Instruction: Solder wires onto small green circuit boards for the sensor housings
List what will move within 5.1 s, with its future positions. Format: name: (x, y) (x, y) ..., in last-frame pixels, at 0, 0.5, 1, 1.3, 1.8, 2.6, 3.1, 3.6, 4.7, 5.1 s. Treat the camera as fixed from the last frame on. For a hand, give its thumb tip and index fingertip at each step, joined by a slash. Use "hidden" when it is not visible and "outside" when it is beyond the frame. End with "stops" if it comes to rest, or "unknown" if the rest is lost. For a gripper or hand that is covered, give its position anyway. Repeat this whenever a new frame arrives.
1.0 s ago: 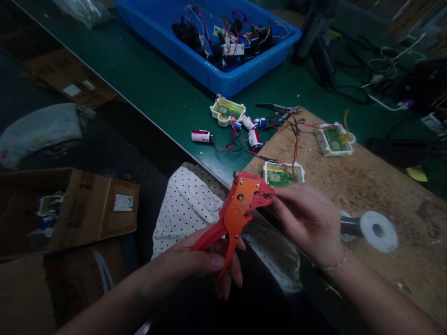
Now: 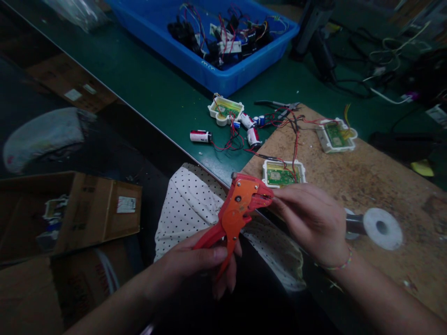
orange and red wire stripper: (232, 218) (232, 213) (227, 219) (200, 217) (159, 225) (137, 199) (121, 211) (151, 197) (209, 129) (209, 129)
green circuit board in white housing with wires: (283, 175) (283, 175) (285, 177) (288, 178) (306, 125) stops
green circuit board in white housing with wires: (226, 110) (226, 110) (226, 110) (226, 110) (226, 110) (220, 108) (195, 68) (289, 170) (283, 176) (287, 177)
left hand: (225, 252)/(239, 255) (233, 243)/(227, 264) (239, 283)/(249, 249) (216, 272)/(230, 241) (187, 269)/(204, 242) (167, 225)/(177, 202) (156, 227)/(166, 211) (177, 218)/(182, 202) (185, 142)/(191, 133) (196, 149)/(192, 134)
right hand: (275, 204)/(269, 196) (272, 200)/(270, 199) (287, 187)/(282, 189) (270, 203)/(346, 139) (293, 146)/(331, 91) (212, 120)/(226, 111) (189, 78)/(205, 86) (287, 207)/(285, 203) (286, 181)/(278, 181) (290, 181)/(282, 180)

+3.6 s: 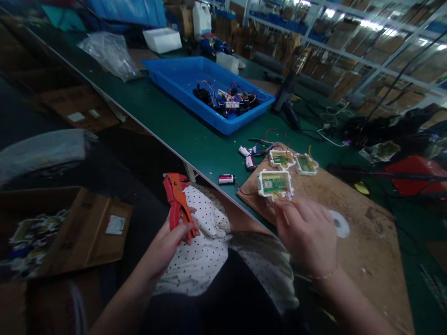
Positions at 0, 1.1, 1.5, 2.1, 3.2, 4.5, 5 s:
orange and red wire stripper: (178, 202) (220, 156) (221, 156) (232, 158) (232, 158) (232, 158) (223, 157)
left hand: (194, 221)/(193, 211) (201, 164)/(204, 158) (209, 169)/(206, 159) (268, 191)/(261, 193) (266, 189)/(265, 193) (266, 198)/(273, 185) (212, 172)/(209, 149)
right hand: (275, 208)/(274, 206) (274, 190)/(269, 191) (276, 190)/(271, 190) (273, 194)/(269, 196) (269, 194)/(266, 193) (272, 192)/(267, 191) (274, 192)/(270, 193)

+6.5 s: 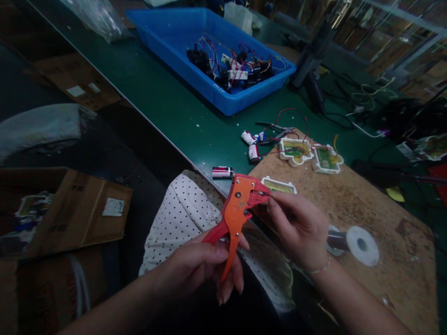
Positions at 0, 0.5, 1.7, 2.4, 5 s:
orange and red wire stripper: (234, 218) (234, 221) (194, 126) (190, 123) (190, 123)
green circuit board in white housing with wires: (279, 190) (278, 190) (283, 201) (276, 192) (278, 164)
left hand: (226, 253)/(245, 246) (231, 254)/(245, 251) (194, 141)/(185, 122) (221, 186)/(222, 162) unknown
right hand: (271, 206)/(266, 198) (269, 208)/(264, 197) (337, 182)/(346, 163) (263, 208)/(281, 181) unknown

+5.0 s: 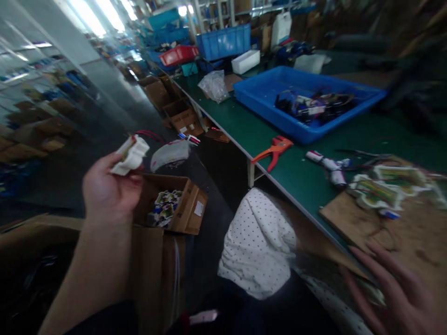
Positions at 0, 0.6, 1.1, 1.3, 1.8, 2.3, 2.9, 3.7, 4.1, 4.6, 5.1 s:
green circuit board in white housing with wires: (130, 155) (275, 104) (363, 223) (384, 232) (375, 233) (376, 230) (386, 235) (383, 232) (388, 235) (391, 241) (394, 241)
left hand: (125, 153)/(140, 147) (262, 105)/(292, 100) (358, 216)/(352, 212) (377, 232)/(367, 218) (363, 244)/(369, 225) (365, 239)/(370, 227) (391, 231)/(388, 232) (324, 175)/(318, 176) (371, 226)/(382, 211) (390, 224)/(396, 221) (387, 232)/(402, 224)

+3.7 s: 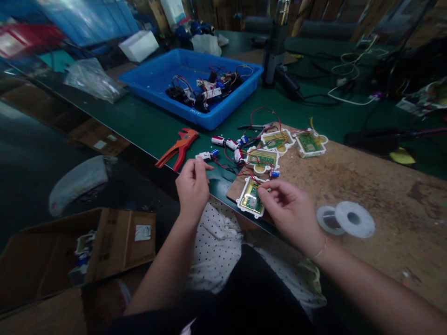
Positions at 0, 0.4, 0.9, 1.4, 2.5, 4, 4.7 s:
left hand: (204, 161)/(207, 163) (241, 197)/(242, 181) (254, 189)/(258, 184) (252, 197)/(257, 186) (252, 203)/(258, 185) (254, 187)/(251, 196) (248, 186)/(247, 189)

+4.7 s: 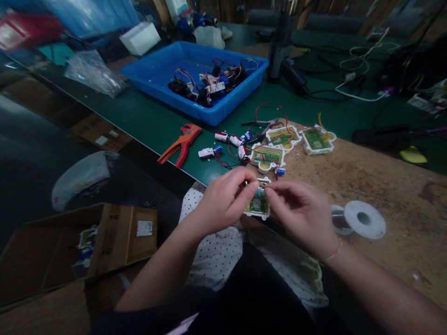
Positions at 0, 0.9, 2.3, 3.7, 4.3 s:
orange and red wire stripper: (183, 141) hidden (220, 222) (221, 218) (201, 206)
right hand: (266, 192)/(265, 192) (266, 194)/(263, 192) (262, 203)/(254, 197) (259, 204)/(254, 200) (265, 188)/(266, 189)

